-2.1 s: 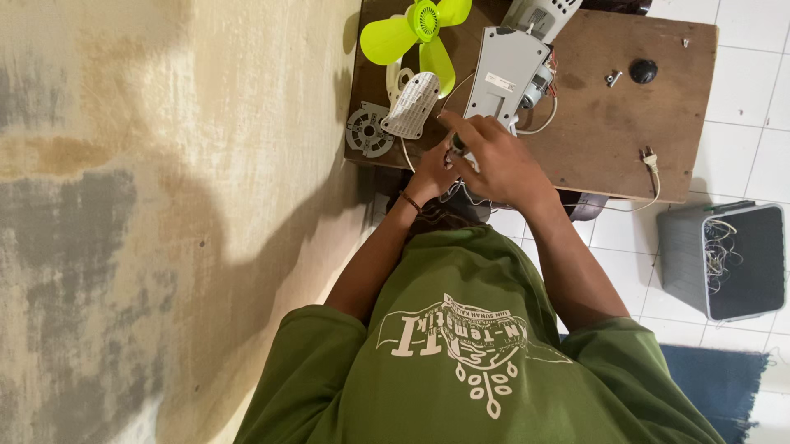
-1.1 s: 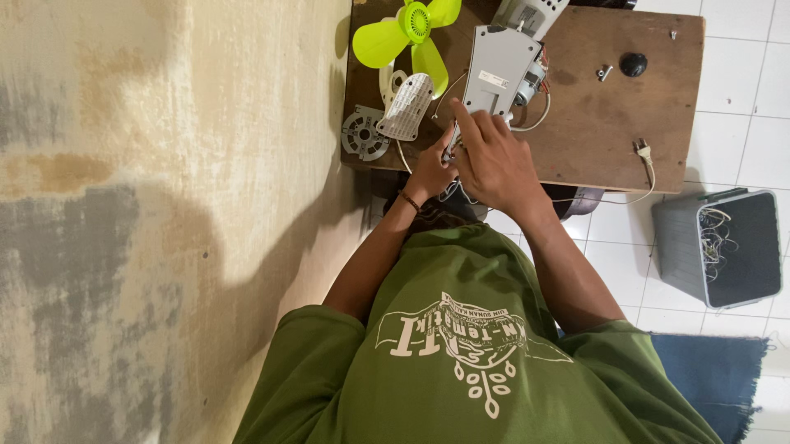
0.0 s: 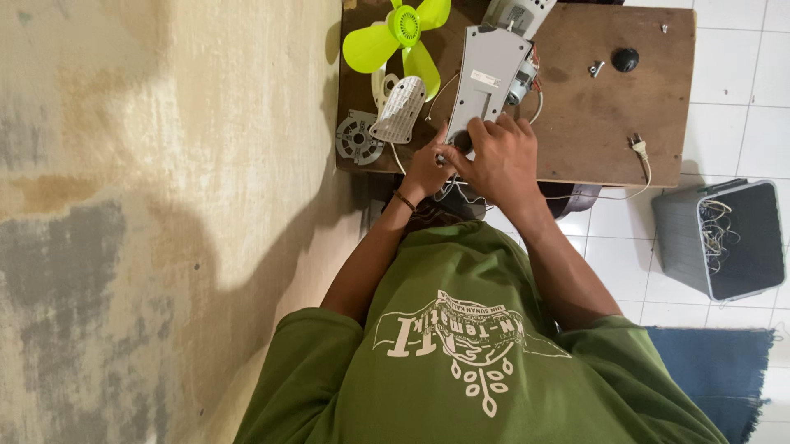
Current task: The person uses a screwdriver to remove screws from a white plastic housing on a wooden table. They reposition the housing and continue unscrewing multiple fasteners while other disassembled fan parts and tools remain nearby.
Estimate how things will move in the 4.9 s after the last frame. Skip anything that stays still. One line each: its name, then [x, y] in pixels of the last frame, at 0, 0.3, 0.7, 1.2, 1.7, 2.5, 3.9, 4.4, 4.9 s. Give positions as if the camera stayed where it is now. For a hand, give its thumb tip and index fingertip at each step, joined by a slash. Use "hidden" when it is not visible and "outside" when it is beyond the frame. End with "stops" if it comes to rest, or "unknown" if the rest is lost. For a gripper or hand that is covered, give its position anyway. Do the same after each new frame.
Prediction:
right hand: [443, 150]/[477, 139] [440, 162]/[463, 133] [461, 159]/[463, 110] [446, 151]/[450, 112] [455, 146]/[478, 122] [454, 137]/[491, 142] [452, 139]/[472, 114] [457, 126]/[479, 118] [436, 147]/[458, 120]

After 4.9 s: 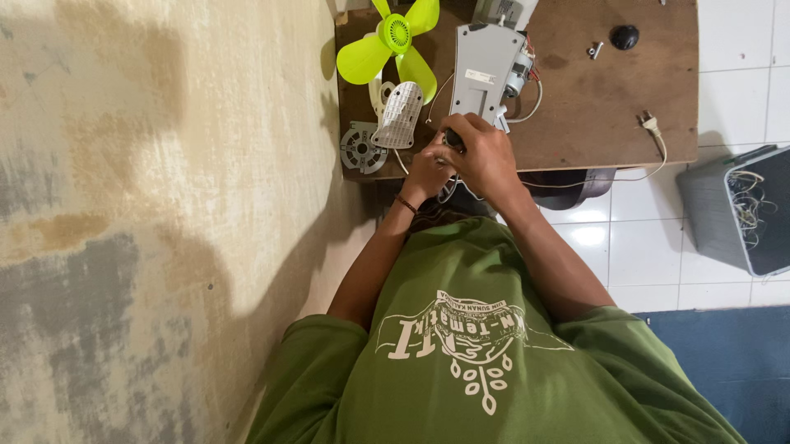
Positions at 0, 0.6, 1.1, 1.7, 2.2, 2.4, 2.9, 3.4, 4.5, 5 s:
white-gray plastic fan housing: [479, 83] [477, 88] [488, 88] [471, 82] [480, 84] [484, 86] [482, 85] [461, 80] [458, 82] [458, 92]
red and black screwdriver: [453, 142] [455, 138] [448, 142] [461, 132] [495, 130] [496, 126] [496, 122] [483, 107] [467, 68] [457, 65]
left hand: [458, 162]/[446, 123] [464, 165]/[441, 123] [450, 151]/[451, 112] [453, 139]/[434, 109] [466, 143]/[439, 115] [472, 146]/[449, 122] [473, 146]/[449, 119] [464, 133]/[446, 109] [454, 119]/[439, 100] [456, 123]/[442, 102]
right hand: [426, 153]/[445, 124] [443, 140]/[477, 146] [460, 153]/[440, 108] [467, 148]/[468, 126] [512, 133]/[514, 110] [515, 126]/[513, 100] [516, 124]/[512, 93] [497, 114]/[489, 84] [476, 55]/[471, 3] [453, 49]/outside

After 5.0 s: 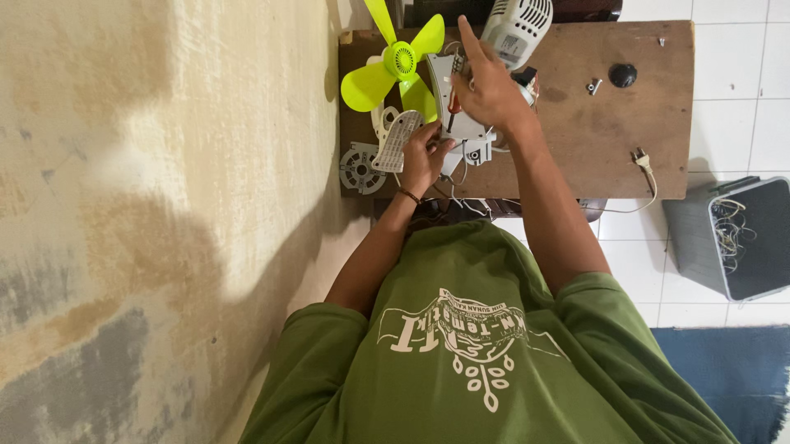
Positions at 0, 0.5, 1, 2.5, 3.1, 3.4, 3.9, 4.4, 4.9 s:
white-gray plastic fan housing: [457, 111] [456, 114] [447, 119] [471, 91] [480, 97] [481, 99] [475, 91] [487, 90] [502, 107]
red and black screwdriver: [456, 94] [454, 99] [447, 116] [430, 145] [422, 160] [425, 155] [424, 153] [429, 152] [430, 155]
left hand: [452, 143]/[439, 120] [453, 144]/[439, 122] [437, 147]/[423, 125] [434, 157]/[428, 136] [435, 161]/[433, 142] [440, 163]/[442, 155] [433, 162]/[434, 136] [442, 161]/[445, 154] [450, 168]/[447, 146]
right hand: [452, 77]/[462, 18] [462, 82]/[449, 40] [450, 103]/[446, 71] [421, 159]/[424, 118] [428, 161]/[417, 115] [410, 168]/[442, 138] [415, 168]/[435, 125] [417, 157]/[451, 123] [445, 164]/[457, 163]

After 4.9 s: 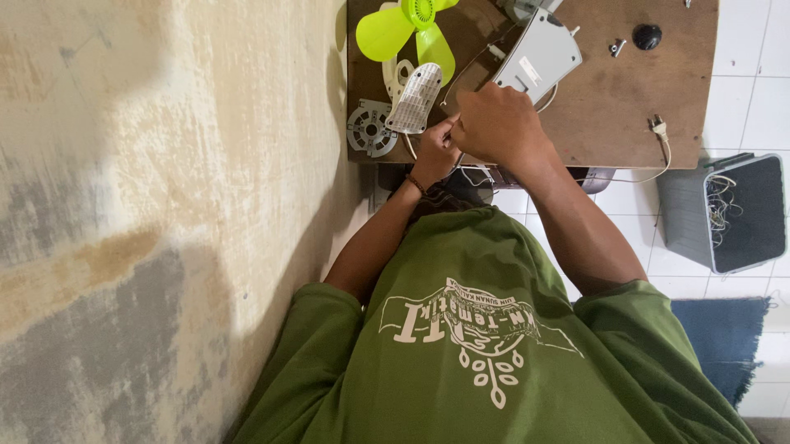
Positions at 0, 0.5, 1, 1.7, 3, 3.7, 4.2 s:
white-gray plastic fan housing: [526, 72] [509, 59] [511, 60] [510, 60] [506, 56] [516, 86] [514, 100]
red and black screwdriver: [455, 112] [455, 117] [448, 107] [448, 111] [447, 107] [565, 120] [543, 159]
left hand: [465, 135]/[464, 111] [458, 124]/[450, 100] [458, 128]/[452, 105] [457, 125]/[449, 99] [456, 123]/[446, 99] [460, 136]/[456, 105] [455, 137]/[453, 116]
right hand: [470, 125]/[482, 124] [460, 125]/[476, 103] [459, 116]/[455, 78] [455, 114]/[454, 100] [452, 110]/[469, 82] [565, 130]/[560, 114] [535, 178]/[543, 170]

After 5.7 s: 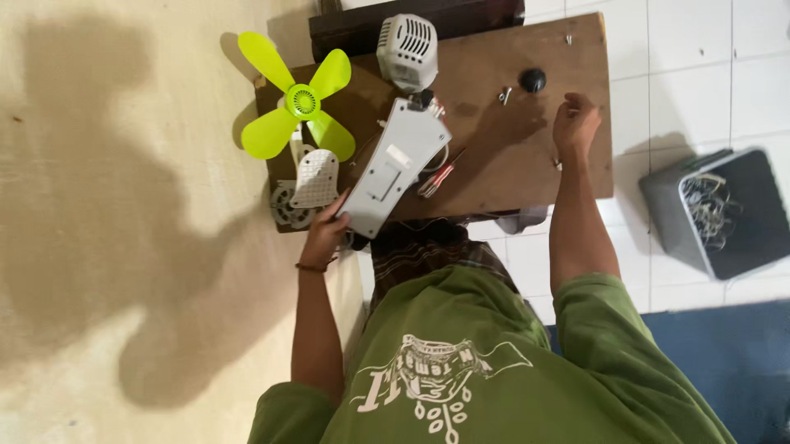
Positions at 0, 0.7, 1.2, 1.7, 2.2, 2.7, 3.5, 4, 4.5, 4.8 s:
white-gray plastic fan housing: [393, 169] [376, 192] [372, 175] [377, 182] [374, 186] [377, 201] [362, 213] stops
small metal screw: [568, 39] [568, 39] [562, 37] [568, 64] [440, 144] [400, 180] [319, 202] stops
left hand: [349, 215]/[349, 193] [349, 236]/[341, 219] [352, 219]/[343, 205] [346, 226]/[339, 210] [324, 225]/[325, 204] [338, 213]/[328, 164] [375, 186]/[380, 159] [377, 191]/[380, 170] stops
right hand: [568, 104]/[569, 95] [553, 58]/[549, 49] [550, 55]/[553, 51] [556, 79]/[553, 84] [439, 157]/[438, 152] [431, 174]/[431, 172] [375, 181]/[376, 173] [365, 180]/[368, 173] stops

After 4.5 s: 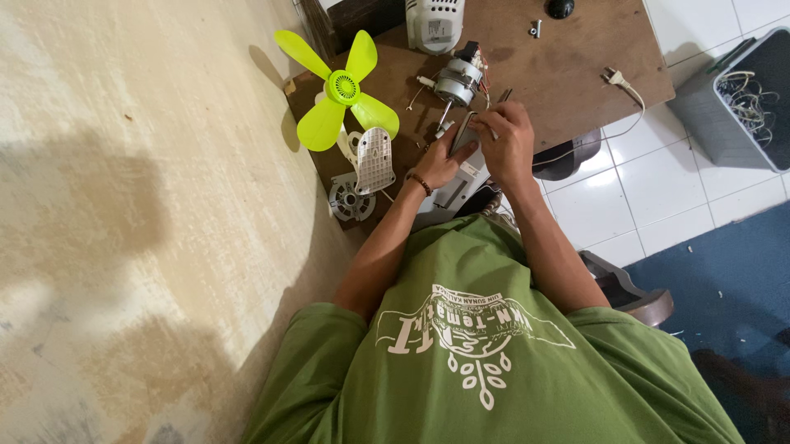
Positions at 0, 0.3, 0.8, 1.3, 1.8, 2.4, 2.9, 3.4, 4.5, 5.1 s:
white-gray plastic fan housing: [462, 173] [464, 174] [464, 173] [464, 173] [463, 176] [464, 175] [464, 175] [463, 175] [411, 163] [411, 163]
red and black screwdriver: [505, 97] [505, 97] [505, 97] [505, 97] [505, 97] [505, 97] [505, 97] [505, 97] [477, 123] [497, 136]
left hand: [475, 145]/[469, 124] [474, 146]/[467, 129] [472, 147]/[468, 127] [473, 148]/[468, 129] [474, 151]/[468, 129] [474, 150]/[468, 130] [473, 150]/[466, 129] [473, 150]/[467, 127] [409, 133]/[406, 123] [403, 134]/[399, 123]
right hand: [477, 124]/[477, 118] [475, 131]/[477, 120] [475, 134]/[475, 125] [478, 130]/[481, 123] [476, 129]/[483, 125] [480, 132]/[481, 125] [477, 134]/[482, 128] [474, 134]/[481, 128] [485, 161]/[461, 135] [493, 154]/[502, 131]

